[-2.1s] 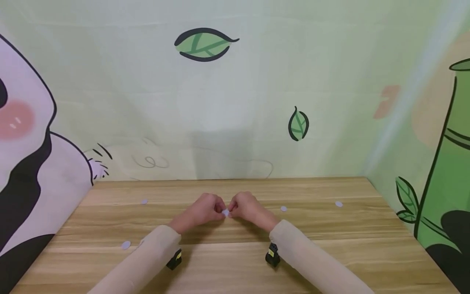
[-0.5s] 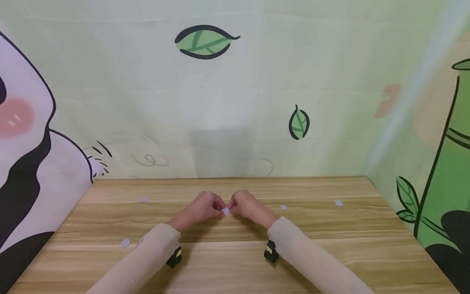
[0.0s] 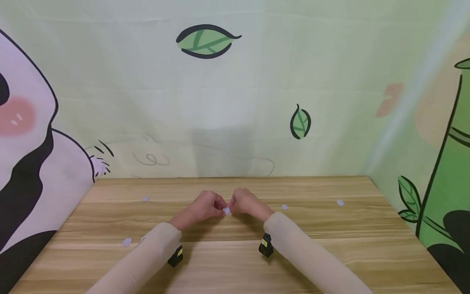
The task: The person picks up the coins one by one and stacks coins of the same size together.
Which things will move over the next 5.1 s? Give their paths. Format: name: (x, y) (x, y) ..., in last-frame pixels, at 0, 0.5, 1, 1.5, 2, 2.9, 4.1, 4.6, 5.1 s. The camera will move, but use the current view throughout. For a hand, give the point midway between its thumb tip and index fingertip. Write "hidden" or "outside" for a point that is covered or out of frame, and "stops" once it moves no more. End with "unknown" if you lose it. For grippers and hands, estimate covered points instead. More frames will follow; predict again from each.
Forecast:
right hand: (230, 206) (231, 204) (267, 186) (305, 188) (326, 193) (330, 199) stops

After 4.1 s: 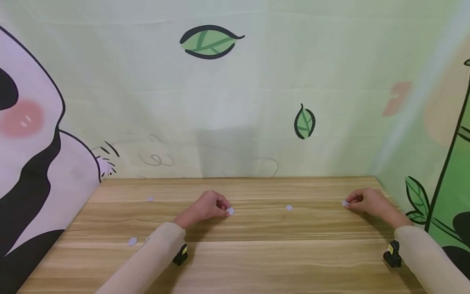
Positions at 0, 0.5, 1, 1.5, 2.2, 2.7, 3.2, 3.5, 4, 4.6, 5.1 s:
silver coin: (346, 203) (345, 203) (345, 204) (345, 203) (345, 203) (346, 201) (342, 200) (341, 200) (338, 199) (332, 199) (322, 199)
right hand: (335, 200) (335, 201) (334, 199) (334, 199) (334, 200) (335, 198) (332, 197) (331, 197) (328, 196) (323, 196) (314, 196)

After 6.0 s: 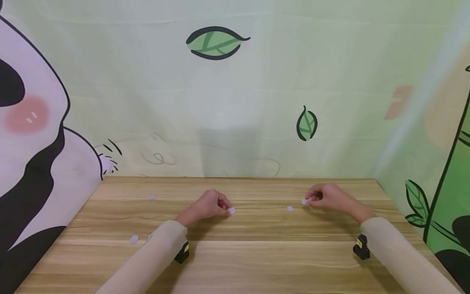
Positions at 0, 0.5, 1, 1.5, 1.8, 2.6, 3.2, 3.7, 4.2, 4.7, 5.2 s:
silver coin: (305, 202) (291, 204) (267, 211) (262, 212) (263, 212) (258, 210) (256, 211) (252, 212) stops
right hand: (298, 198) (286, 201) (263, 205) (259, 206) (261, 207) (255, 205) (254, 205) (248, 206) stops

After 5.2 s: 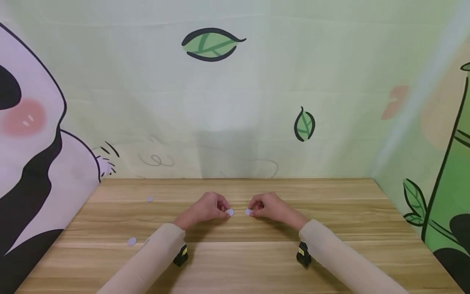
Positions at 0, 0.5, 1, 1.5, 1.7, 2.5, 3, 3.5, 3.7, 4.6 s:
left hand: (227, 209) (218, 201) (187, 204) (161, 212) (153, 217) (136, 234) stops

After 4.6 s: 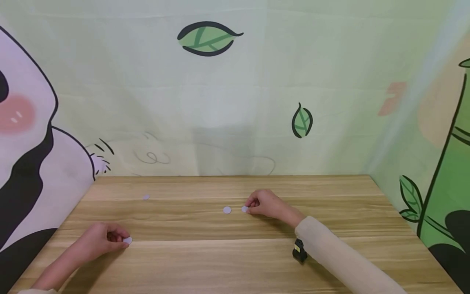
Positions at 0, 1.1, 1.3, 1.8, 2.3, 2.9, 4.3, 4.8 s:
silver coin: (128, 240) (134, 232) (137, 229) (145, 225) (155, 221) (166, 218) (177, 217) (188, 215)
left hand: (134, 235) (141, 227) (143, 225) (151, 219) (160, 216) (170, 214) (180, 213) (190, 211)

